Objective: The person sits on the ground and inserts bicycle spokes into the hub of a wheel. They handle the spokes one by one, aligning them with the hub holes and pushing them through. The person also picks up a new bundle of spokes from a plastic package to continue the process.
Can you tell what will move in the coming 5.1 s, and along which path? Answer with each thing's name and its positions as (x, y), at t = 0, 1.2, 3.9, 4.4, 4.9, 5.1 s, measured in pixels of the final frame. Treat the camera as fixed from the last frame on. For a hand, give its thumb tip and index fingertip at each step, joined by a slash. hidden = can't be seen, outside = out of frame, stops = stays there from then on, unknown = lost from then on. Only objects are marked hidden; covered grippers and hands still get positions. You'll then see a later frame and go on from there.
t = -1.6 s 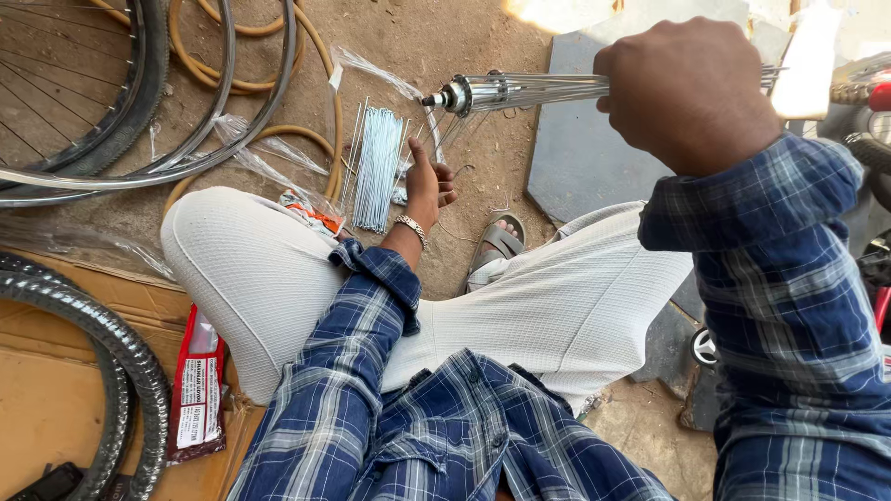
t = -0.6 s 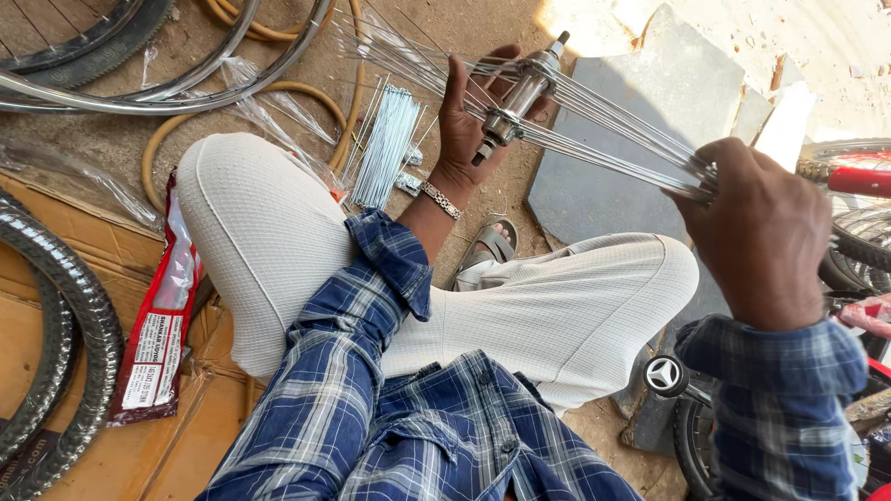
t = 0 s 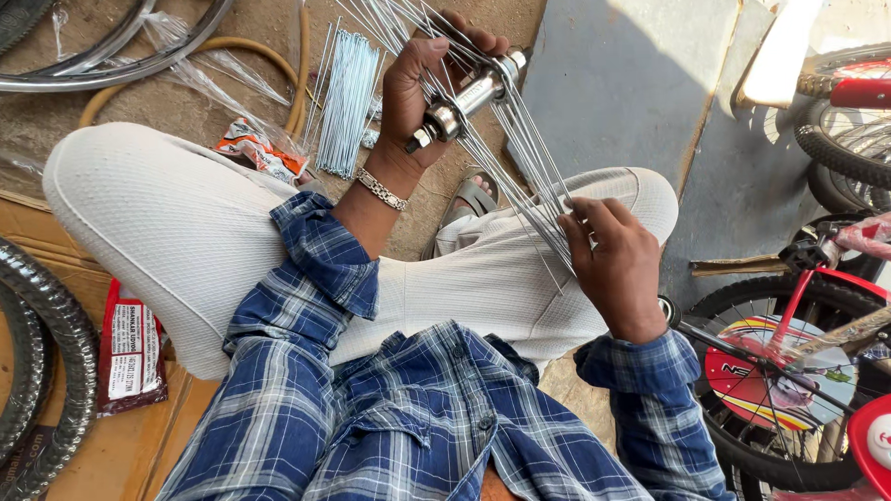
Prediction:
chrome hub laced with spokes: (473, 97) (478, 103) outside (483, 9) (507, 20) (507, 20)
right hand: (562, 219)/(571, 200) (593, 21)/outside (462, 40)/outside (407, 108)/(416, 100) (403, 102)/(406, 109) (397, 104)/(401, 110)

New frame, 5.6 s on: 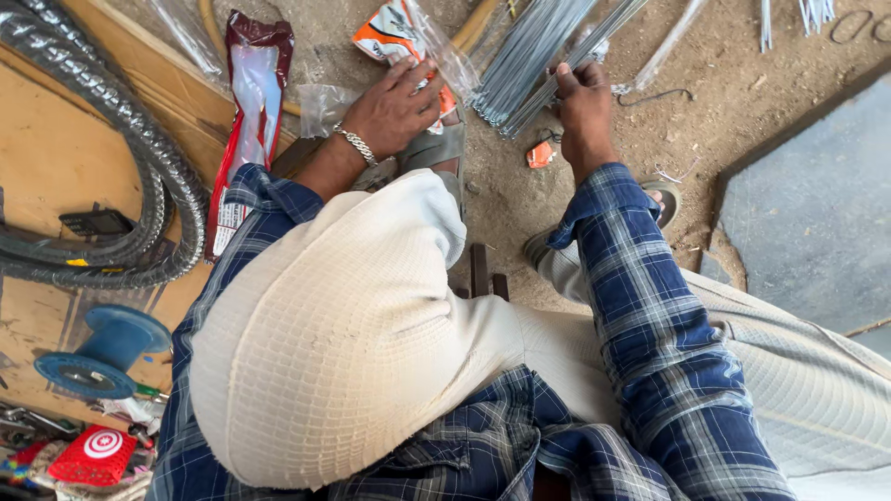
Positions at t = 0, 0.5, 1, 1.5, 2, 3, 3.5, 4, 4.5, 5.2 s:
chrome hub with perforated flanges: hidden (429, 13) (676, 313) (642, 199) (636, 208) (627, 257) (698, 180) (706, 226) (672, 153) (610, 360)
orange and clear plastic packet: (409, 50) (431, 0) (674, 220) (638, 169) (647, 170) (643, 209) (721, 140) (707, 180) (679, 130) (635, 296)
handful of steel spokes: (574, 67) (656, 60) (870, 318) (728, 226) (735, 224) (840, 312) (842, 282) (851, 274) (871, 228) (839, 287)
left hand: (423, 117)/(433, 100) outside (736, 217)/(785, 194) (623, 64)/(608, 113) (624, 118)/(592, 103) (683, 213)/(679, 194) (650, 92)/(644, 64) (644, 162)/(630, 133) (600, 88)/(585, 83) (619, 352)/(657, 284)
right hand: (561, 65)/(560, 71) (650, 60)/(644, 40) (781, 373)/(734, 250) (637, 281)/(636, 221) (606, 276)/(664, 211) (686, 393)/(668, 251) (860, 342)/(736, 223) (856, 304)/(769, 227) (788, 223)/(778, 220) (738, 331)/(733, 242)

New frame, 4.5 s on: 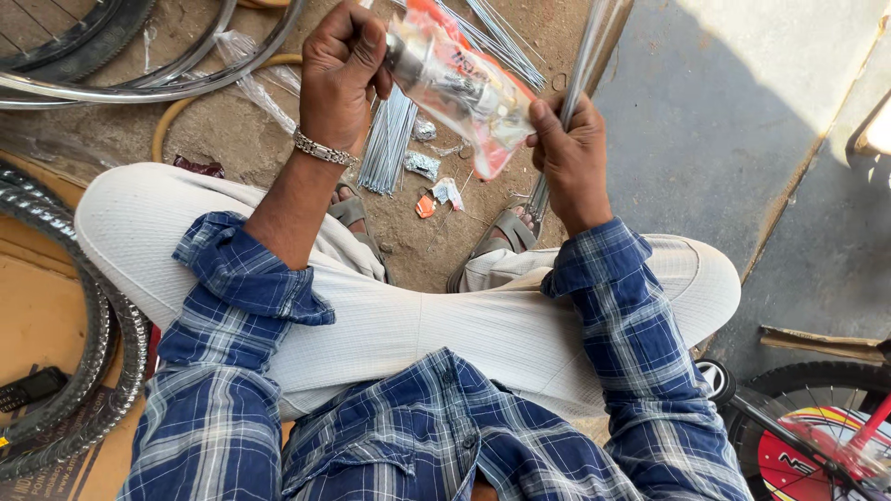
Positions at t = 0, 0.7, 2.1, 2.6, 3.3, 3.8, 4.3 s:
chrome hub with perforated flanges: (448, 75) (433, 131) (372, 39) (404, 77) (454, 136) (479, 120) (406, 53)
orange and clear plastic packet: (465, 86) (454, 138) (448, 105) (524, 49) hidden hidden hidden
handful of steel spokes: (575, 90) (550, 94) (523, 97) (582, 55) (501, 126) (518, 116) (505, 99)
left hand: (380, 30)/(383, 44) (406, 82)/(429, 78) outside/(346, 11) unknown
right hand: (540, 105)/(544, 114) (521, 134)/(513, 116) (489, 156)/(493, 167) (552, 54)/(557, 67) (456, 182)/(459, 144) (470, 178)/(483, 153) (519, 132)/(475, 153)

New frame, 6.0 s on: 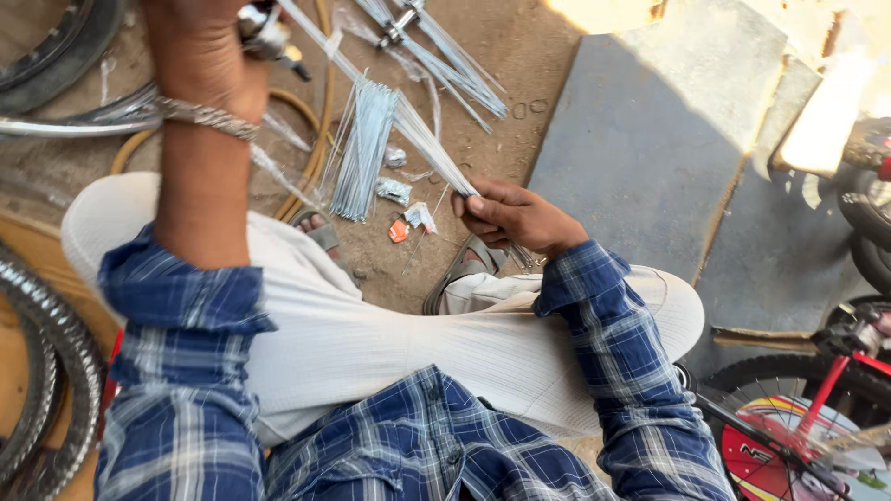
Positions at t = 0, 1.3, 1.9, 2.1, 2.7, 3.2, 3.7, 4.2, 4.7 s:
chrome hub with perforated flanges: (265, 33) (432, 158) (444, 181) (427, 182) (419, 160) (419, 131) (454, 118) (436, 76) (453, 97)
handful of steel spokes: (425, 146) (472, 192) (424, 222) (425, 215) (616, 132) (596, 176) (637, 122) (670, 166) (631, 197)
left hand: outside (450, 168)/(453, 125) (462, 199)/(470, 164) (447, 200)/(456, 167) (451, 181)/(440, 154) (437, 157)/(437, 139) (458, 144)/(460, 114) (452, 106)/(445, 60) (466, 125)/(457, 80)
right hand: (470, 199)/(460, 216) (454, 194)/(437, 170) (425, 201)/(422, 191) (428, 201)/(427, 194) (593, 135)/(587, 134) (594, 164)/(590, 158) (616, 113)/(616, 108) (603, 130)/(622, 122) (561, 168)/(574, 155)

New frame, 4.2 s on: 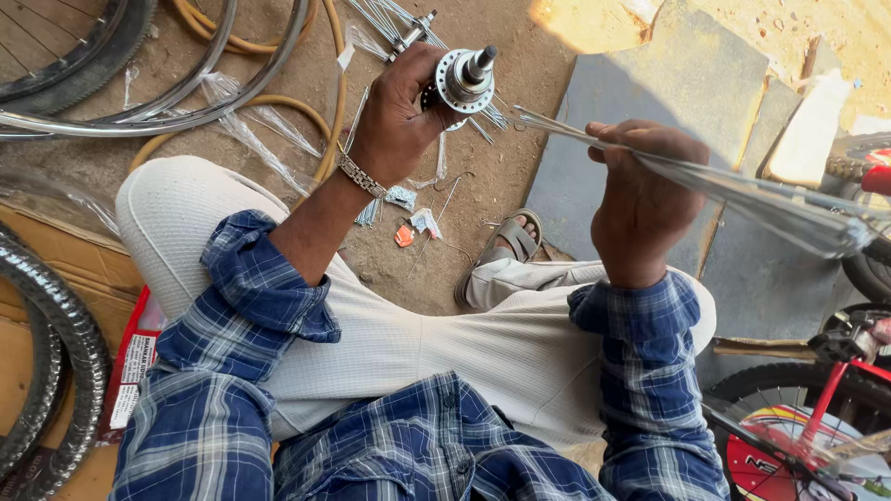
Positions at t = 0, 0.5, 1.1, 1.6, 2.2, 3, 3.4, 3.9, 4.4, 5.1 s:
chrome hub with perforated flanges: (461, 82) (475, 103) (471, 98) (487, 116) (458, 87) (470, 108) (472, 112) (464, 102) (468, 105) (471, 108)
handful of steel spokes: (682, 173) (644, 202) (639, 196) (630, 171) (627, 151) (651, 177) (651, 172) (654, 196) (649, 188) (652, 184)
left hand: (474, 111)/(471, 68) (485, 130)/(480, 87) (485, 124)/(479, 82) (493, 141)/(494, 109) (472, 109)/(469, 70) (485, 139)/(475, 96) (487, 142)/(479, 104) (477, 131)/(473, 80) (479, 132)/(471, 77) (485, 140)/(479, 96)
right hand: (619, 138)/(638, 130) (577, 172)/(590, 160) (576, 165)/(588, 155) (555, 150)/(563, 142) (557, 146)/(564, 147) (597, 157)/(613, 144) (587, 153)/(602, 145) (592, 163)/(606, 156) (594, 164)/(611, 154) (599, 162)/(616, 154)

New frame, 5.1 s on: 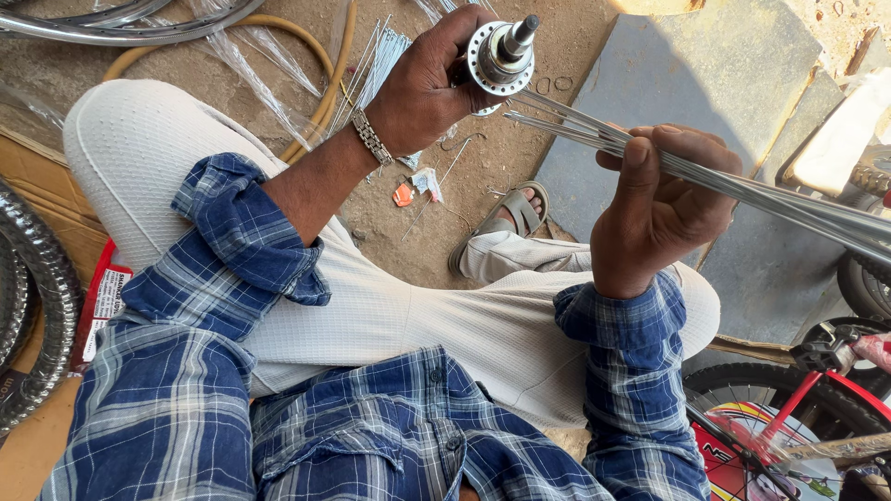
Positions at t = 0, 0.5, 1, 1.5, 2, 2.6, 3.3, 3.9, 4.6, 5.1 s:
chrome hub with perforated flanges: (498, 60) (503, 75) (513, 84) (518, 92) (527, 84) (483, 61) (489, 47) (495, 61) (502, 72) (507, 82)
handful of steel spokes: (703, 175) (706, 160) (716, 144) (689, 122) (592, 118) (539, 146) (682, 136) (687, 158) (676, 161) (679, 153)
left hand: (510, 100)/(511, 45) (509, 112)/(520, 58) (517, 120)/(523, 73) (516, 130)/(532, 75) (517, 106)/(533, 87) (481, 55)/(490, 52) (486, 64)/(492, 44) (487, 85)/(498, 59) (498, 101)/(509, 60) (499, 110)/(511, 79)
right hand: (645, 142)/(666, 135) (652, 131)/(676, 125) (664, 115)/(682, 112) (617, 107)/(634, 110) (542, 133)/(564, 126) (544, 176)/(546, 174) (630, 128)/(646, 119) (678, 141)/(704, 134) (647, 136)/(673, 132) (583, 124)/(621, 121)

